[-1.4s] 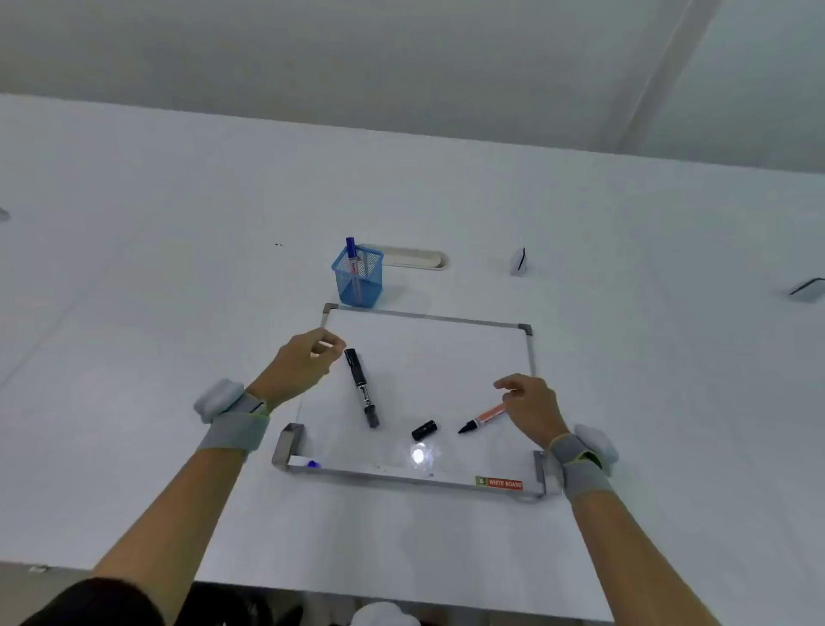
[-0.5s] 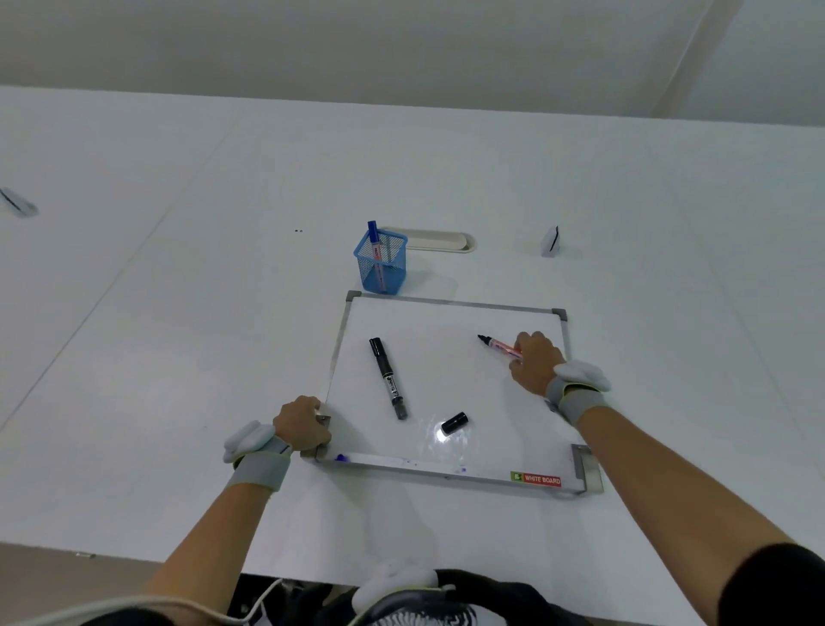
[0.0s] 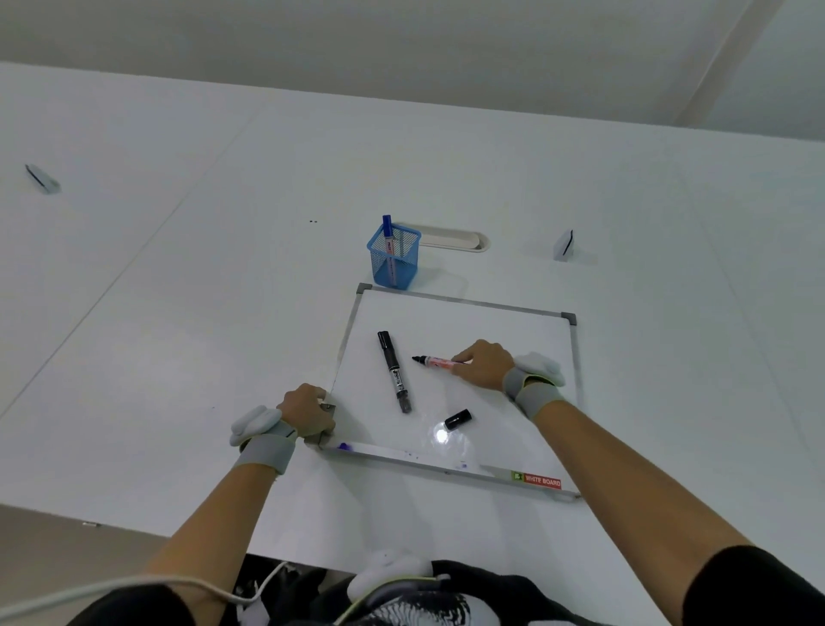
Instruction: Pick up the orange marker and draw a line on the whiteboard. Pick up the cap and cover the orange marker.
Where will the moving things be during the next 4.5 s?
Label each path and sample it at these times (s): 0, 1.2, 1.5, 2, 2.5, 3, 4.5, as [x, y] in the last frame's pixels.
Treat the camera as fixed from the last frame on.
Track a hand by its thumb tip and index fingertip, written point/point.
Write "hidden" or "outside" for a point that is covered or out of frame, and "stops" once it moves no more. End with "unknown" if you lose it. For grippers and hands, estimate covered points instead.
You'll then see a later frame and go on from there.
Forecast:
orange marker: [442, 363] [524, 443] [543, 426] [502, 355] [508, 369] [539, 382] [542, 354]
short black cap of the orange marker: [458, 419] [458, 419] [458, 419] [458, 419] [458, 419] [458, 419] [438, 379]
left hand: [331, 428]/[322, 398] [330, 425]/[323, 401] [331, 425]/[324, 409] [330, 427]/[325, 407] [332, 426]/[323, 404] [344, 407]/[324, 384] [442, 386]/[429, 382]
right hand: [454, 365]/[453, 361] [537, 410]/[547, 425] [551, 392]/[553, 398] [508, 366]/[510, 361] [529, 359]/[522, 360] [558, 384]/[550, 386] [563, 354]/[556, 348]

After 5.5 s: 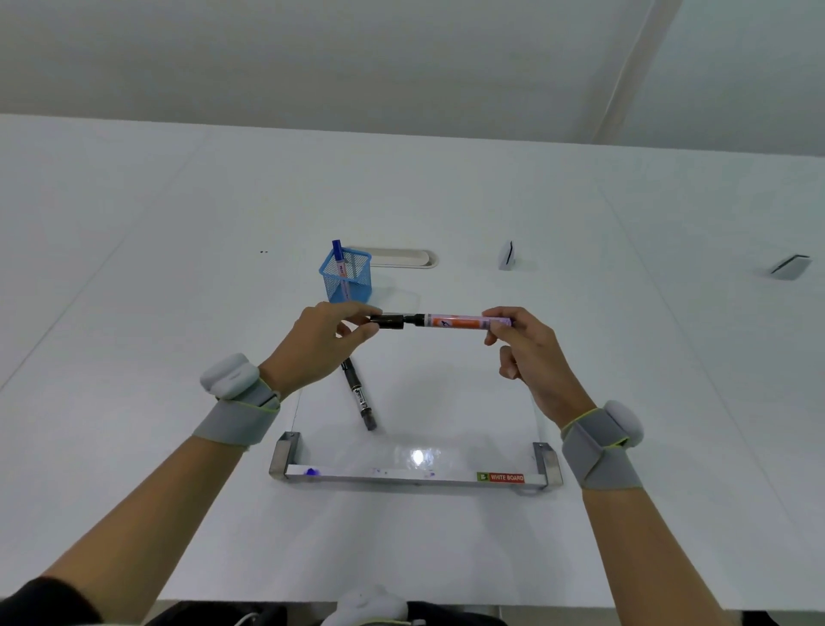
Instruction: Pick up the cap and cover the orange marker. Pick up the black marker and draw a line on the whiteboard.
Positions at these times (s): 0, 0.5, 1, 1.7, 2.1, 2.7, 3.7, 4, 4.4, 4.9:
orange marker: [456, 321] [453, 311] [451, 314] [443, 346] [457, 368] [499, 391] [499, 415] stops
short black cap of the orange marker: [388, 321] [403, 310] [405, 305] [399, 331] [427, 339] [486, 363] [475, 375] stops
black marker: [356, 388] [356, 388] [356, 388] [356, 388] [356, 388] [356, 388] [378, 353] [409, 373] [414, 378] [451, 367]
long black cap of the black marker: [347, 365] [347, 365] [347, 365] [347, 365] [347, 365] [347, 365] [348, 352] [378, 365] [381, 369] [336, 359]
left hand: [374, 322]/[381, 307] [391, 309]/[397, 298] [394, 303]/[402, 295] [386, 327]/[392, 311] [379, 345]/[380, 330] [341, 372]/[341, 368] [347, 350]/[349, 341] [377, 365]/[382, 353] [384, 373]/[389, 356] [342, 354]/[347, 373]
right hand: [497, 321]/[481, 315] [488, 308]/[473, 308] [479, 314]/[469, 317] [455, 357]/[463, 350] [462, 384]/[467, 375] [500, 413]/[511, 412] [486, 374]/[487, 365] [450, 367]/[447, 386] [442, 373]/[437, 397] [471, 363]/[469, 371]

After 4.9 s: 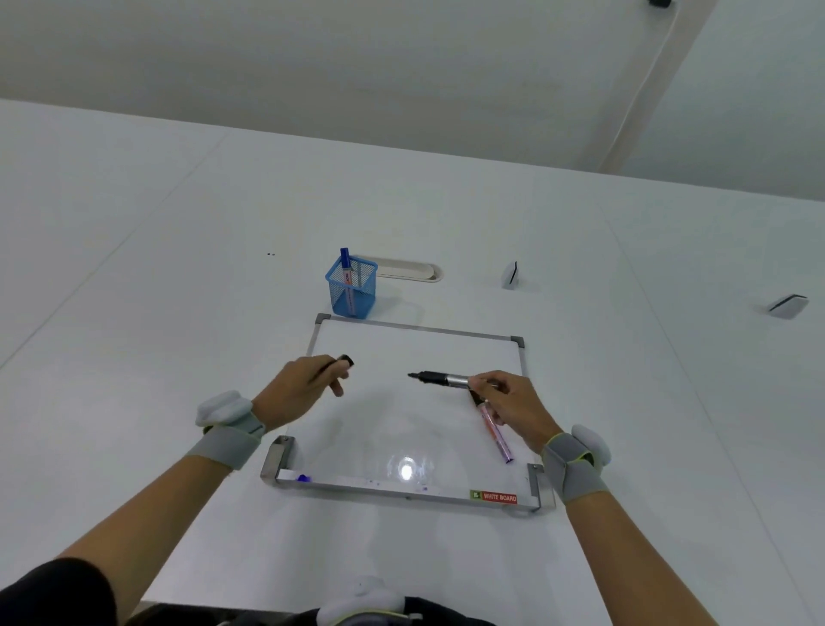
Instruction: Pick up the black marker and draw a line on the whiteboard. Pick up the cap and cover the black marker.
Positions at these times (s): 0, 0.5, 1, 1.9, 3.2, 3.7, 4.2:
black marker: [451, 381] [434, 372] [391, 394] [443, 436] [441, 340] [428, 351] [436, 351]
long black cap of the black marker: [338, 365] [301, 345] [285, 339] [342, 353] [380, 342] [386, 350] [395, 347]
left hand: [344, 361]/[347, 380] [312, 336]/[313, 353] [300, 334]/[296, 353] [344, 351]/[351, 356] [373, 342]/[377, 332] [381, 351]/[383, 342] [393, 347]/[400, 335]
right hand: [471, 378]/[469, 386] [436, 380]/[431, 399] [413, 386]/[407, 396] [465, 412]/[457, 418] [476, 339]/[465, 337] [473, 348]/[461, 351] [481, 350]/[468, 352]

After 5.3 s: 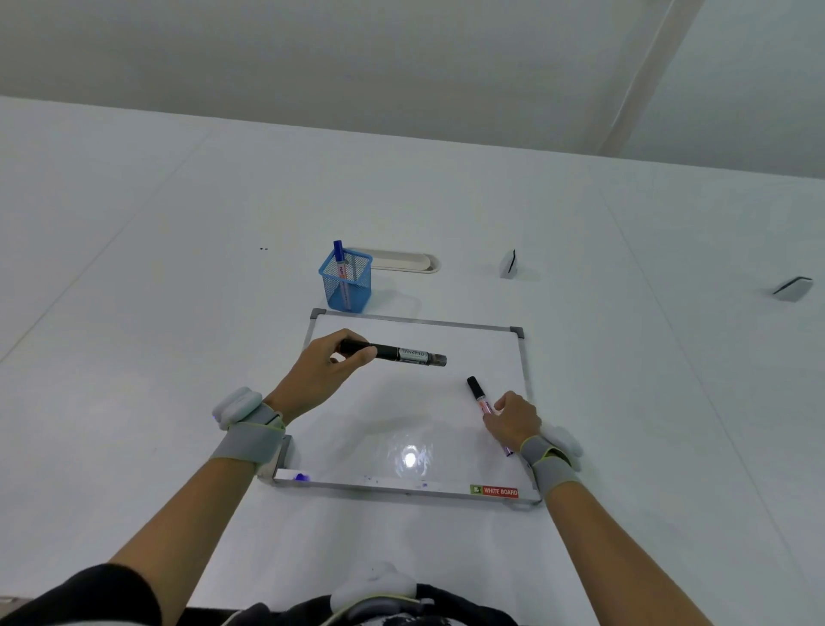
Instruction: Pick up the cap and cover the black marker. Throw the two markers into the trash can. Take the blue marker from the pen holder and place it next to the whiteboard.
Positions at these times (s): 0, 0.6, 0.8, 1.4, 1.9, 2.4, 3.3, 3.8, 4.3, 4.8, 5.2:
orange marker: [494, 421] [484, 414] [478, 401] [415, 374] [240, 453] [176, 575] outside outside outside outside hidden
short black cap of the orange marker: [474, 387] [480, 375] [483, 364] [424, 344] [207, 443] [74, 617] hidden hidden hidden hidden hidden
black marker: [393, 354] [369, 382] [363, 388] [277, 396] outside outside outside outside outside outside hidden
long black cap of the black marker: [355, 347] [345, 356] [338, 363] [218, 407] outside outside hidden hidden hidden hidden hidden
left hand: [372, 347]/[372, 350] [356, 362]/[354, 364] [351, 370]/[351, 368] [238, 406]/[238, 399] outside outside outside outside outside [129, 504]/[135, 504] [278, 445]/[268, 426]
right hand: [487, 413]/[498, 408] [478, 416]/[485, 414] [470, 402]/[480, 401] [405, 388]/[414, 381] [214, 508]/[224, 492] outside outside outside [112, 534]/[120, 550] [325, 434]/[325, 447] [412, 398]/[418, 406]

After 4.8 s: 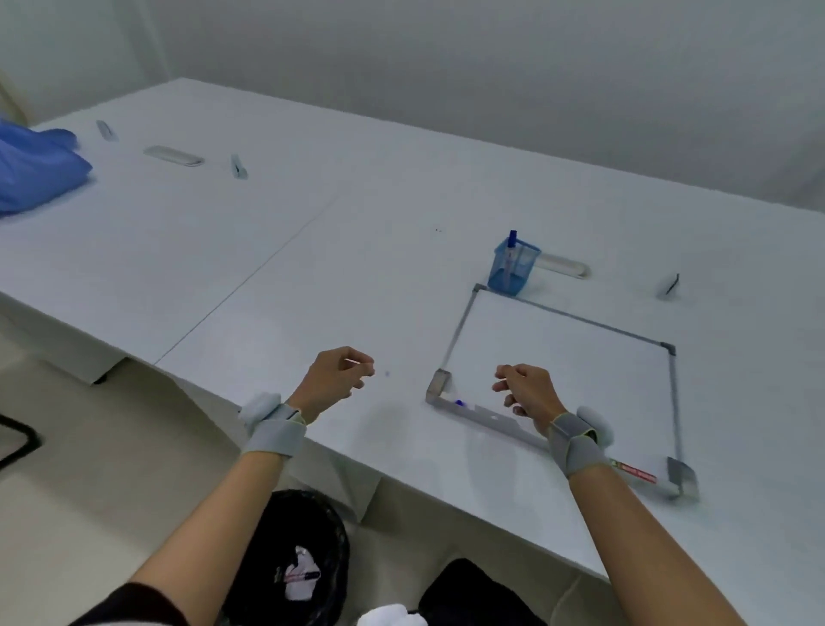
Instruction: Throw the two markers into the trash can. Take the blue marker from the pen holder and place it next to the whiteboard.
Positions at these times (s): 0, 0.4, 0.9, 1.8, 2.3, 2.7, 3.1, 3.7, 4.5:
blue-capped marker: [509, 259] [509, 259] [509, 259] [514, 260] [534, 225] [611, 261] [672, 385] [688, 430] [680, 454]
left hand: [371, 364]/[374, 366] [453, 370]/[441, 357] [456, 378]/[443, 362] [458, 377]/[443, 365] [458, 379]/[447, 365] [455, 379]/[441, 366] stops
right hand: [499, 368]/[495, 380] [568, 368]/[569, 379] [553, 288]/[554, 295] [504, 237]/[501, 237] [541, 203]/[538, 201] [631, 240]/[634, 238] [694, 352]/[685, 349] [691, 387]/[678, 385] [683, 417]/[682, 423]

